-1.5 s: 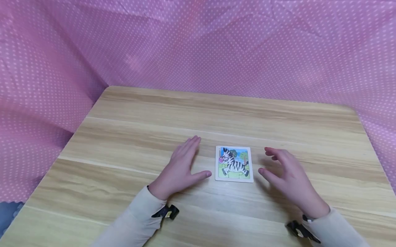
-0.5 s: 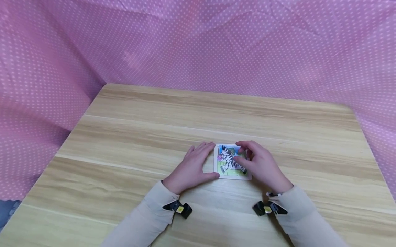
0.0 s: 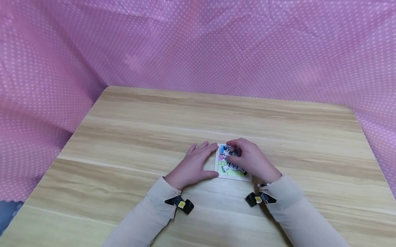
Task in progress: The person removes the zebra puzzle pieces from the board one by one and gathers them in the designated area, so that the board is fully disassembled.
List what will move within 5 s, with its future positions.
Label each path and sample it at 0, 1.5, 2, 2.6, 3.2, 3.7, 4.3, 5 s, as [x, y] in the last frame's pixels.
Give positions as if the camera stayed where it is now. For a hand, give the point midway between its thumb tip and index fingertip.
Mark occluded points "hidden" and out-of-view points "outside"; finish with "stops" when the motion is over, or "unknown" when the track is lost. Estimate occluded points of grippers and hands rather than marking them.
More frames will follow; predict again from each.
blue puzzle piece with zebra face: [225, 150] [225, 151] [224, 153] [239, 144] [257, 139] [269, 136] stops
right hand: [223, 150] [223, 150] [225, 149] [240, 141] [258, 133] [269, 131] stops

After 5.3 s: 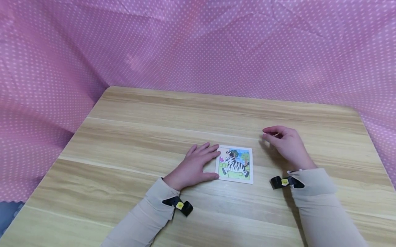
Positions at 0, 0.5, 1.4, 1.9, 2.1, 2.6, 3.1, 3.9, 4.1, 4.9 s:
puzzle piece with mane and dark tree: [234, 154] [234, 154] [232, 154] [233, 152] [233, 151] [233, 152] [233, 153] [247, 142] [253, 141] [280, 136]
right hand: [260, 133] [244, 141] [225, 155] [225, 156] [225, 155] [227, 153] [233, 151] [251, 141] [257, 139] [284, 134]

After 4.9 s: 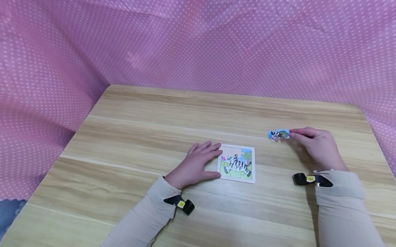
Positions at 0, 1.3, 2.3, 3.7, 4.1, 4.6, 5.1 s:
right hand: [286, 132] [289, 137] [269, 135] [239, 159] [239, 159] [243, 154] [245, 151]

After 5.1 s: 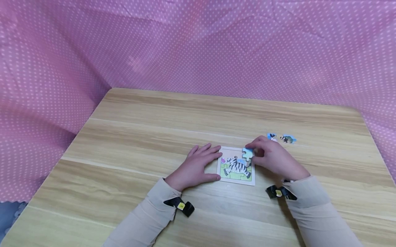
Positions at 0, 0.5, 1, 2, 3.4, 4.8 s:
puzzle piece with green tree and sky: [247, 154] [263, 146] [281, 141] [305, 141] stops
right hand: [245, 153] [262, 145] [281, 140] [304, 139] [261, 141] [227, 164]

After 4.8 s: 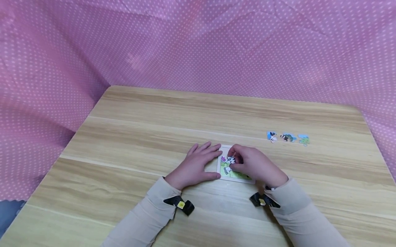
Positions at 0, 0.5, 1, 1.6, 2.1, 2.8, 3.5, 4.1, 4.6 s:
puzzle piece with pink zebra muzzle: [226, 161] [226, 161] [227, 160] [233, 156] [249, 155] [272, 153] [275, 154] stops
right hand: [226, 162] [228, 161] [228, 159] [237, 159] [252, 159] [276, 156] [278, 157] [268, 155] [250, 158]

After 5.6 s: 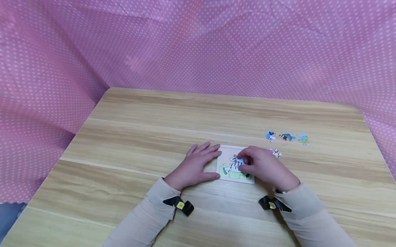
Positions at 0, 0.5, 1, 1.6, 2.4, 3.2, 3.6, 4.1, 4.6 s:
puzzle piece with striped zebra body: [235, 163] [236, 163] [236, 163] [244, 161] [266, 159] [287, 156] [291, 155] [290, 154] hidden
right hand: [235, 163] [237, 161] [237, 161] [245, 159] [267, 157] [287, 153] [291, 152] [289, 149] [255, 159]

